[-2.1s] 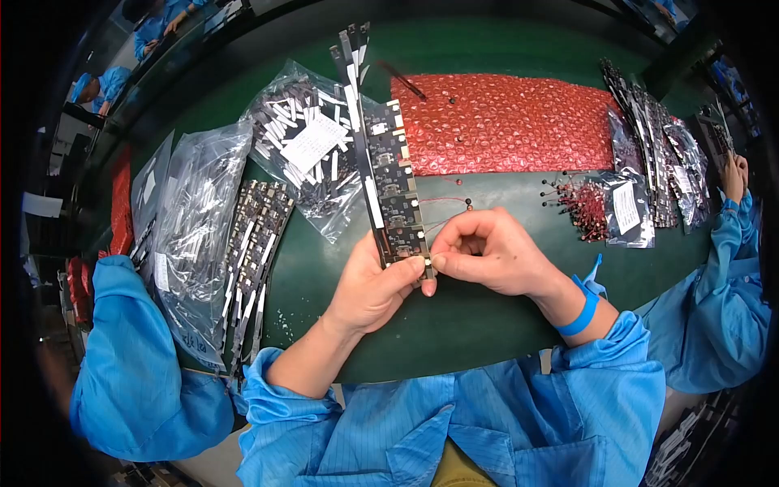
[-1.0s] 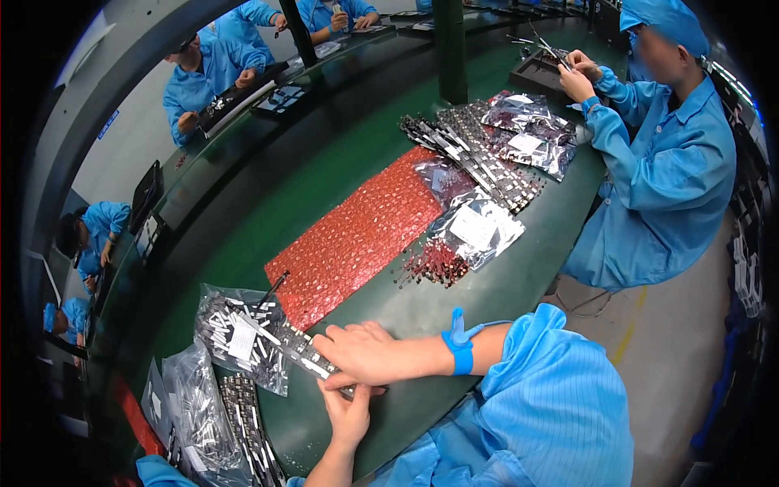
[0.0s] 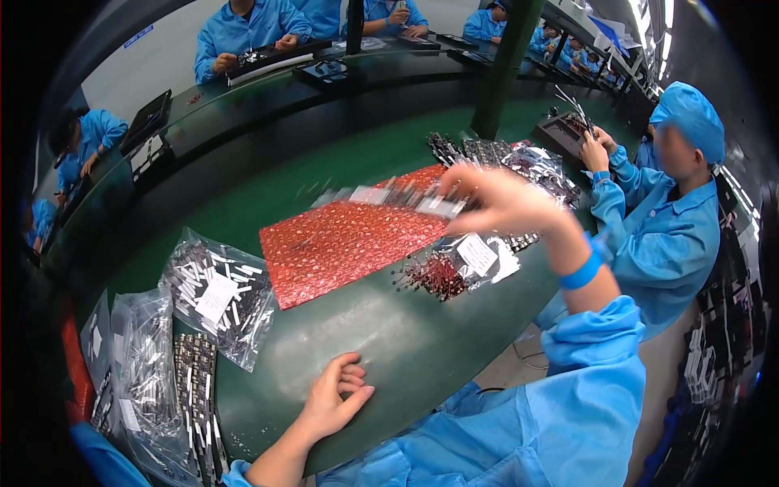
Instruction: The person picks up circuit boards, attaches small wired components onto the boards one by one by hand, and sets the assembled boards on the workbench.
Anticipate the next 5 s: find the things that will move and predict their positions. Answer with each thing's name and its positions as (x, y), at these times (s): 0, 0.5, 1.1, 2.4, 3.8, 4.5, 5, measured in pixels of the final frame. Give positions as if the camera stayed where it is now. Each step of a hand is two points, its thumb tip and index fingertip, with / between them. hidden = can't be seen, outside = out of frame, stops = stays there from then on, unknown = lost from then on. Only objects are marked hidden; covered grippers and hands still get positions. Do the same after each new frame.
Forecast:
circuit board strip with ribbon cables and red wires: (420, 201) (539, 197) (525, 197) (520, 197) (530, 189) (513, 182) (511, 189)
left hand: (371, 391)/(355, 356) (361, 387)/(349, 357) (362, 387)/(357, 368) (360, 388)/(356, 372) unknown
right hand: (455, 228)/(447, 195) (540, 199)/(550, 186) (500, 224)/(517, 204) (491, 222)/(511, 204) (534, 200)/(547, 193) (489, 182)/(494, 177) (482, 206)/(500, 187)

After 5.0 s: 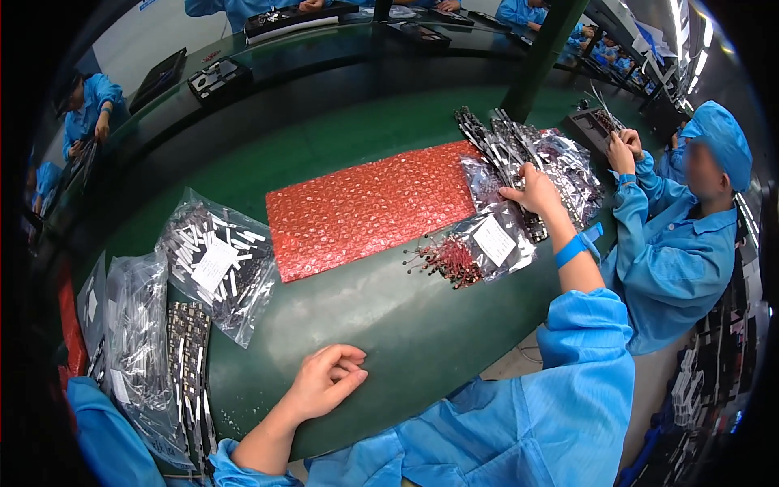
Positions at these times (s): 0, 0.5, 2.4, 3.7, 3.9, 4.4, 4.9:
circuit board strip with ribbon cables and red wires: (536, 178) (536, 175) (553, 187) (558, 202) (558, 202) hidden hidden
bunch of wired circuit board strips: (521, 201) (521, 201) (521, 201) (535, 192) (536, 186) (531, 189) (535, 196)
right hand: (503, 191)/(524, 174) (515, 188)/(529, 168) (560, 200)/(564, 182) (550, 195)/(553, 179) (537, 203)/(543, 181) (530, 204)/(537, 187) (536, 203)/(538, 189)

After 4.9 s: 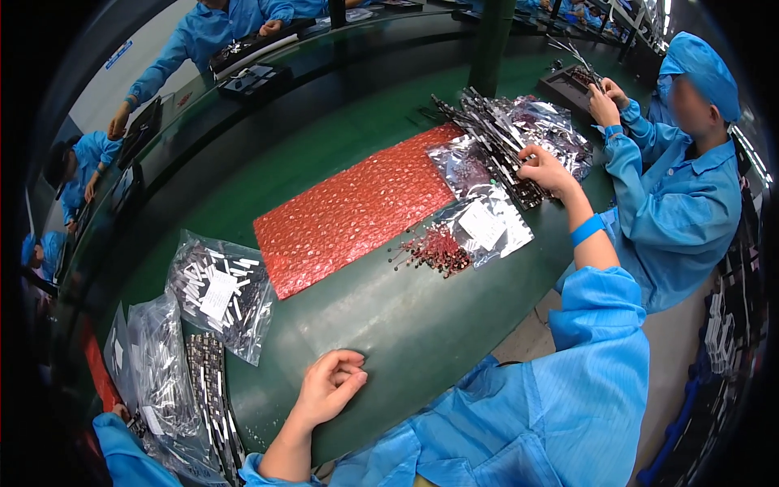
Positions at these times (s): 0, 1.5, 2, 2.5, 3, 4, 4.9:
black circuit board strip with ribbon cables: hidden (206, 363) (205, 356) (285, 372) (301, 293) (331, 365) (330, 369)
black circuit board strip with ribbon cables: hidden (219, 354) (220, 349) (270, 336) (304, 249) (355, 348) (351, 347)
left hand: (361, 376)/(358, 361) (242, 367)/(189, 347) (241, 373)/(185, 345) (293, 390)/(263, 311) (331, 358)/(309, 339) (327, 342)/(320, 322) (308, 331)/(309, 325)
right hand: (519, 175)/(519, 160) (329, 349)/(324, 339) (327, 347)/(323, 337) (310, 290)/(302, 288) (346, 261)/(328, 250) (328, 285)/(325, 272) (324, 316)/(317, 317)

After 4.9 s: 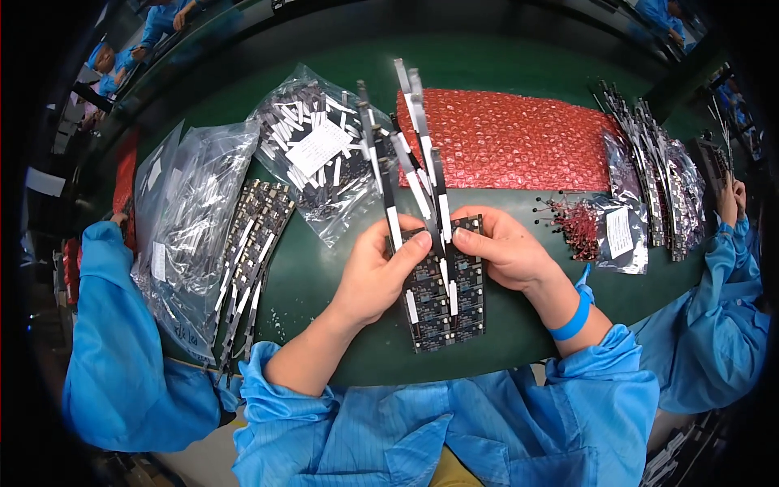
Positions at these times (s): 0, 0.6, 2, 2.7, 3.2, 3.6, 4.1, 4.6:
black circuit board strip with ribbon cables: (427, 292) (427, 291) (418, 301) (415, 276) (419, 248) (416, 246) (413, 247) (408, 226)
black circuit board strip with ribbon cables: (466, 280) (470, 281) (458, 289) (454, 262) (466, 245) (463, 239) (458, 239) (455, 216)
left hand: (427, 238)/(429, 231) (430, 236)/(431, 233) (421, 219)/(427, 227) (401, 204)/(414, 208) (429, 228)/(437, 223) (428, 228)/(437, 224) (427, 228)/(437, 223) (424, 225)/(431, 216)

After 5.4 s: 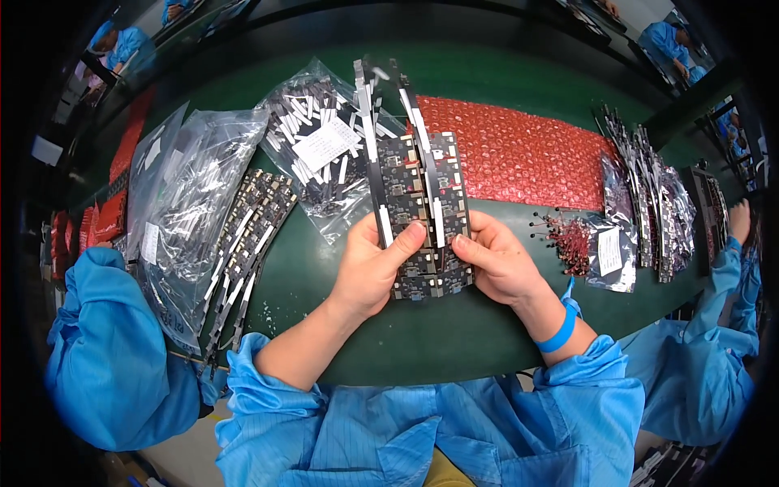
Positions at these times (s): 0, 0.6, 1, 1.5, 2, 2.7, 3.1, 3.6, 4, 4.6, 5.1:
black circuit board strip with ribbon cables: (449, 212) (476, 189) (453, 220) (414, 290) (436, 318) (431, 295) (426, 290) (421, 286) (421, 284) (429, 304) (429, 306)
small microphone with red and black wires: hidden hidden hidden hidden hidden (488, 230) (473, 251) (467, 259) (469, 264) (484, 258) (483, 258)
left hand: (421, 223)/(430, 214) (415, 225)/(400, 204) (402, 220)/(396, 198) (408, 228)/(429, 224) (457, 277)/(468, 269) (445, 258)/(451, 238) (443, 255)/(446, 238) (446, 262)/(442, 236) (448, 266)/(442, 237) (437, 252)/(450, 258) (442, 257)/(452, 263)
right hand: (456, 237)/(435, 221) (481, 209)/(468, 192) (453, 249)/(440, 224) (414, 323)/(407, 292) (567, 209)/(568, 199) (489, 235)/(496, 179) (471, 258)/(479, 206) (470, 260)/(470, 235) (466, 267)/(467, 261) (472, 261)/(479, 257) (471, 261)/(475, 256)

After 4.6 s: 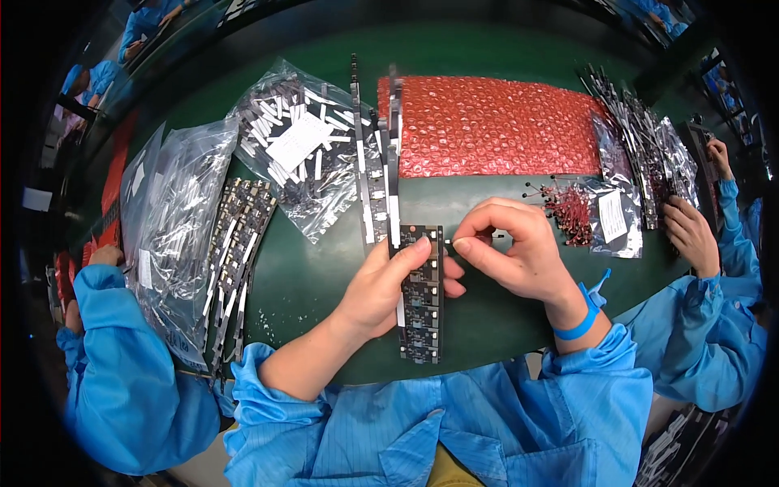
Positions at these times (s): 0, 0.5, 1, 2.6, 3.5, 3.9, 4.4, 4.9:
small microphone with red and black wires: (475, 240) (474, 240) (473, 240) (461, 249) (461, 226) (455, 220) (447, 207) (444, 210)
small microphone with red and black wires: hidden hidden hidden hidden hidden (535, 172) (460, 229) (456, 235)
left hand: (423, 239)/(440, 243) (429, 243)/(443, 249) (428, 244)/(444, 248) (437, 246)/(444, 272) (434, 255)/(440, 246) (436, 255)/(443, 236) (432, 243)/(435, 221) (437, 248)/(435, 228)
right hand: (462, 244)/(468, 239) (461, 245)/(464, 239) (460, 246)/(463, 240) (455, 256)/(457, 257) (534, 184)/(539, 177) (532, 164)/(537, 155) (478, 210)/(475, 198) (473, 220)/(472, 200)

